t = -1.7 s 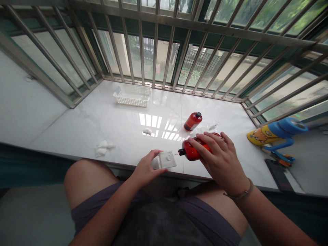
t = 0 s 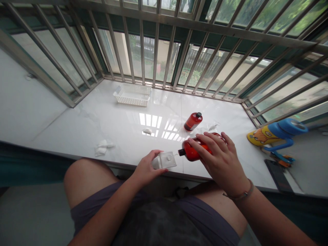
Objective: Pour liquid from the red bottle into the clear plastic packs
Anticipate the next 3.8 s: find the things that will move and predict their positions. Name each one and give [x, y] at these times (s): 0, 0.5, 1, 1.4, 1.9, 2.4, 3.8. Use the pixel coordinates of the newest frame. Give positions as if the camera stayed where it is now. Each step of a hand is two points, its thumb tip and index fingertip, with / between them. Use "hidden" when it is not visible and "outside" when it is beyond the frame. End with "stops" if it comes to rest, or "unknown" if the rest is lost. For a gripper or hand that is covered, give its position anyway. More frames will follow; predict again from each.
right hand: [199, 151]/[190, 141] [200, 151]/[189, 141] [199, 152]/[189, 142] [200, 152]/[188, 142] [200, 152]/[188, 143] [199, 152]/[187, 143] [196, 154]/[184, 146]

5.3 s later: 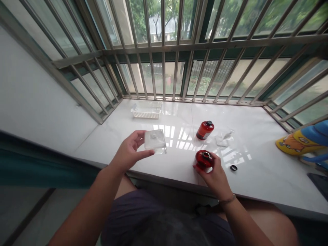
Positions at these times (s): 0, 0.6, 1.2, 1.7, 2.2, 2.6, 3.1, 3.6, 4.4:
clear plastic pack: [155, 141] [159, 143] [167, 152] [168, 152] stops
black bottle cap: [234, 168] [234, 168] [234, 167] [235, 168] [225, 160] [218, 154] [210, 153] stops
left hand: [154, 152]/[149, 136] [159, 151]/[152, 137] [169, 157]/[161, 148] [171, 156]/[163, 147] [172, 159]/[159, 141] [203, 168]/[201, 149] [210, 163]/[207, 147] [209, 163]/[207, 150] [210, 164]/[206, 152]
right hand: [196, 165]/[208, 153] [197, 167]/[210, 153] [229, 167]/[235, 164] [231, 168]/[233, 163] [224, 164]/[225, 155] [221, 159]/[215, 147] [212, 157]/[210, 144] [209, 156]/[213, 145] [214, 161]/[221, 149]

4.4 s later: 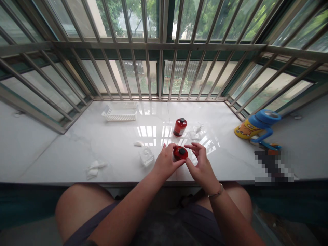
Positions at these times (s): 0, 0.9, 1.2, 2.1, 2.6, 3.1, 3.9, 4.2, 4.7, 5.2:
large red bottle: [179, 154] [180, 155] [180, 155] [210, 148] [218, 147] stops
clear plastic pack: [147, 157] [147, 157] [147, 157] [147, 157] [147, 157] [147, 157] [147, 157] [144, 156] [155, 167] [165, 174]
black bottle cap: [182, 151] [182, 152] [182, 152] [219, 142] [226, 142] stops
large crumpled white tissue: [95, 169] [95, 169] [95, 169] [95, 169] [98, 167] [97, 160] [92, 170] stops
left hand: [184, 160]/[180, 149] [184, 160]/[180, 149] [184, 162]/[180, 149] [124, 171]/[125, 171] [99, 168]/[98, 162] [104, 158]/[101, 156] [145, 152]/[143, 149] [149, 161]/[141, 147] [160, 174]/[153, 160] [168, 184]/[161, 167]
right hand: [186, 157]/[191, 145] [182, 156]/[187, 144] [182, 155]/[187, 148] [215, 142]/[228, 138] unknown

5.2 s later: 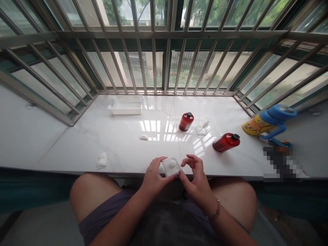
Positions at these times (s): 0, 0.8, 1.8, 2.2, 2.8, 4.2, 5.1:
clear plastic pack: [171, 167] [173, 169] [174, 172] [168, 176] [157, 171] [122, 146] [122, 146]
small white tissue wad: [143, 137] [143, 137] [143, 137] [143, 137] [143, 137] [146, 139] [150, 156]
left hand: [174, 176]/[167, 159] [175, 178]/[170, 162] [175, 181]/[171, 165] [170, 183]/[166, 167] [157, 176]/[152, 164] [142, 142]/[148, 140] [149, 157]/[150, 160]
right hand: [181, 172]/[186, 157] [182, 178]/[185, 161] [179, 177]/[183, 162] [173, 176]/[178, 174] [157, 172]/[161, 169] [177, 189]/[174, 181] [176, 193]/[174, 192]

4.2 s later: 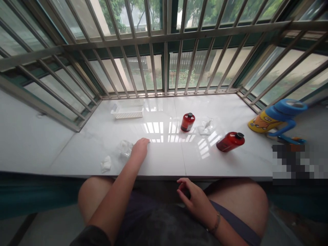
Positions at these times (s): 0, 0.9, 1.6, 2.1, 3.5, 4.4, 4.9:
small white tissue wad: [149, 141] [153, 158] [154, 155] [150, 148] [154, 146] [154, 146] [172, 143]
left hand: [145, 144]/[150, 142] [152, 159]/[153, 162] [153, 156]/[153, 155] [148, 149]/[150, 149] [153, 147]/[155, 146] [154, 147]/[152, 145] [169, 144]/[170, 143]
right hand: [180, 191]/[177, 183] [181, 195]/[179, 194] stops

